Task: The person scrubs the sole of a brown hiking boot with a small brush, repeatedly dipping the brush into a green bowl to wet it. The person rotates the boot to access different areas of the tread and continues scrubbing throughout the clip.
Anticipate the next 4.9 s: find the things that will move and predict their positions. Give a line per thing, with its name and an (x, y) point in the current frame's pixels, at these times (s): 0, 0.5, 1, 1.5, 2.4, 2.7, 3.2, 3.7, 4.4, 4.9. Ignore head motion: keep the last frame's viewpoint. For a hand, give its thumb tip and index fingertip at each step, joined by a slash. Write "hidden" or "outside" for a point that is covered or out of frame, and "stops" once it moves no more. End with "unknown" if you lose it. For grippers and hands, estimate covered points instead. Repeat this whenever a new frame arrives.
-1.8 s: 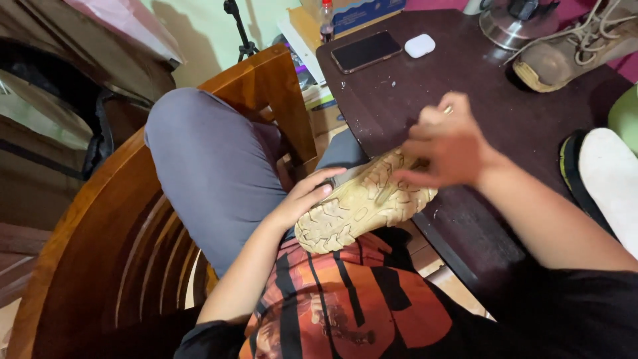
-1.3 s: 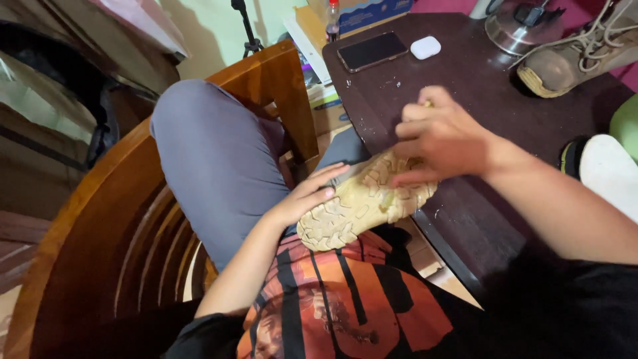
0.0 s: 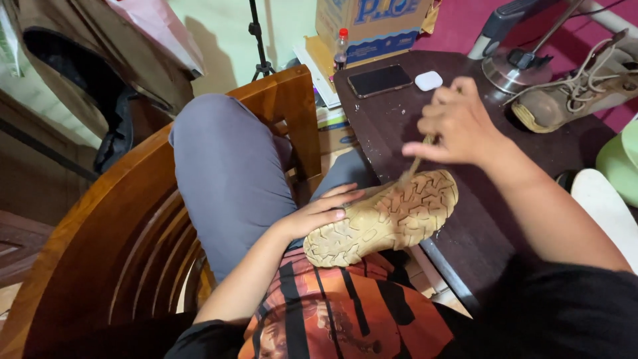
small yellowish toothbrush: (419, 160) (401, 180) (405, 181) (420, 182) (439, 160) (444, 141) (439, 171) (425, 176) (423, 181) (422, 202)
right hand: (403, 157)/(432, 141) (391, 161)/(407, 153) (394, 160)/(408, 153) (414, 153)/(432, 149) (432, 140)/(446, 148) (452, 127)/(460, 140) (449, 163)/(468, 186) (435, 163)/(452, 171) (431, 163)/(458, 184) (428, 190)/(463, 208)

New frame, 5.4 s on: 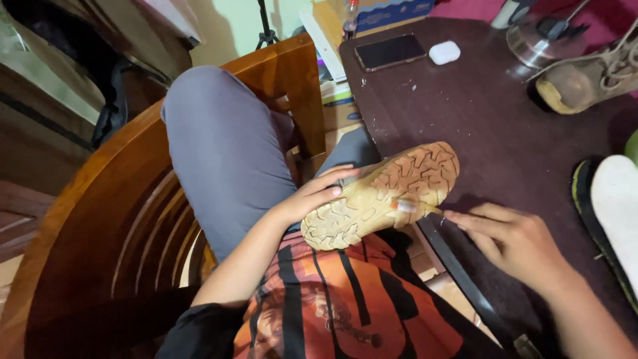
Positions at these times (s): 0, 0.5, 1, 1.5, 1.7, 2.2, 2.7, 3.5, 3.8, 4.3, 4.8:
small yellowish toothbrush: (429, 208) (420, 212) (419, 227) (422, 224) (432, 213) (436, 207) (440, 220) (434, 220) (434, 222) (451, 208) (458, 202)
right hand: (466, 231)/(448, 215) (451, 228)/(437, 216) (450, 237)/(434, 228) (456, 231)/(439, 222) (459, 226)/(442, 217) (464, 222)/(450, 216) (478, 223)/(464, 217) (462, 222)/(450, 214) (466, 218)/(454, 213) (476, 206)/(467, 201) (485, 203)/(476, 201)

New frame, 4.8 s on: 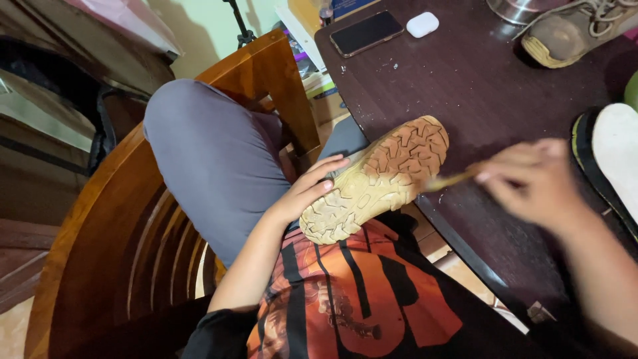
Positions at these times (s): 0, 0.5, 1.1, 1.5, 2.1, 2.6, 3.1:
small yellowish toothbrush: (455, 178) (444, 173) (425, 187) (414, 191) (419, 177) (408, 184) (415, 176)
right hand: (482, 175)/(473, 175) (470, 178)/(459, 171) (452, 190)/(439, 183) (441, 195)/(431, 186) (450, 178)/(435, 180) (444, 181)/(427, 181) (448, 181)/(436, 173)

